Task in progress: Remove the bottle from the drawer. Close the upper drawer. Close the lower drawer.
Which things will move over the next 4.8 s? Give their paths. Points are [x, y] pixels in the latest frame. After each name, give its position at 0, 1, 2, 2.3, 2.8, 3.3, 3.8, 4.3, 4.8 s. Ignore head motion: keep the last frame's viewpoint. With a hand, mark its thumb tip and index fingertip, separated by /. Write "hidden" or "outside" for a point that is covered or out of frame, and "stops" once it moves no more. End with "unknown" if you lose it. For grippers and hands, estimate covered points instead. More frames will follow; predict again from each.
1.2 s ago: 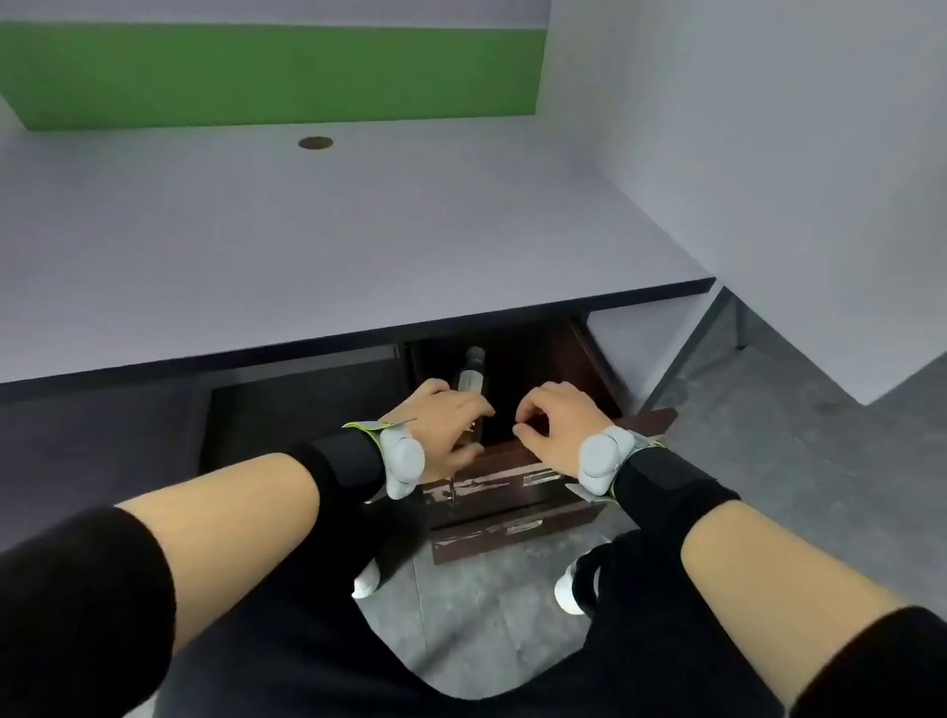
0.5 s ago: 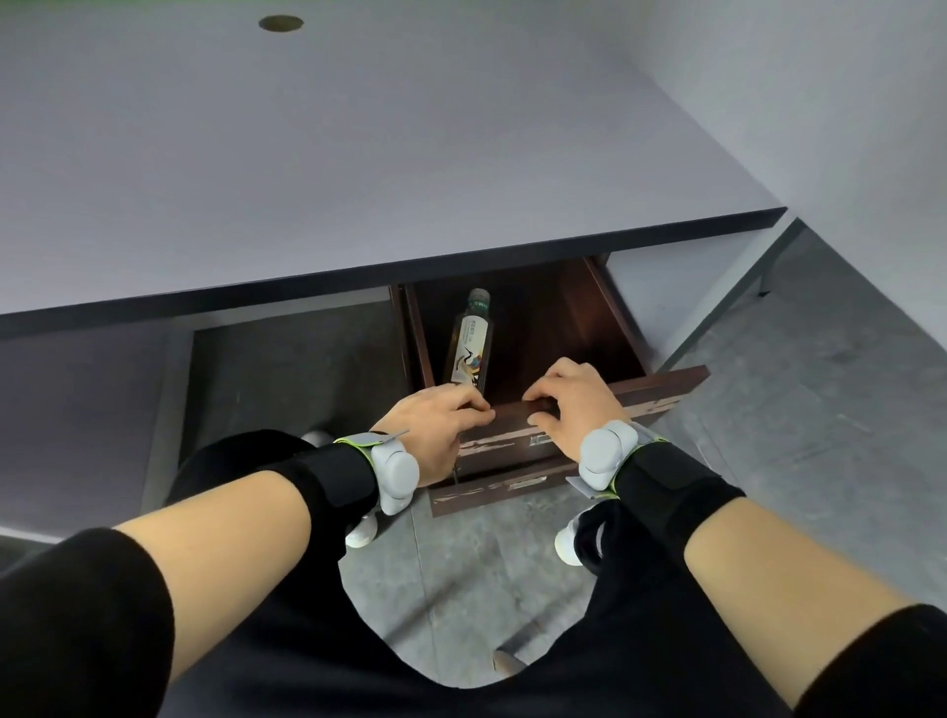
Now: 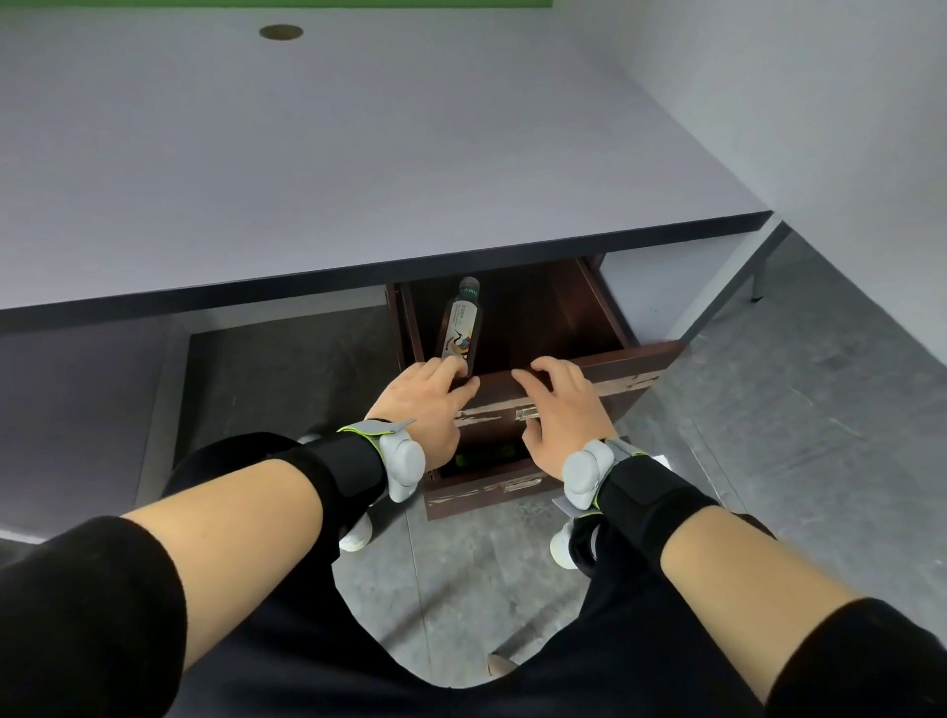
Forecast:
dark wooden drawer with peeling strip and lock: [533, 382] [525, 331] [501, 297] stops
plain dark wooden drawer: [500, 480] [500, 480] [500, 480] [500, 480] [500, 480] [500, 480] [518, 435] [512, 418] [506, 395]
left hand: [452, 423]/[472, 376] [430, 417]/[437, 360] [448, 343]/[437, 297] [442, 348]/[425, 304] [435, 415]/[444, 430] [417, 477]/[430, 484] [425, 473]/[429, 491] [430, 440]/[433, 445] [417, 410]/[423, 407]
right hand: [532, 423]/[521, 374] [500, 352]/[505, 333] [511, 277]/[491, 281] [515, 291]/[487, 292] [524, 399]/[493, 402] [532, 452]/[505, 458] [529, 460]/[508, 464] [505, 430]/[495, 441] [503, 389]/[495, 391]

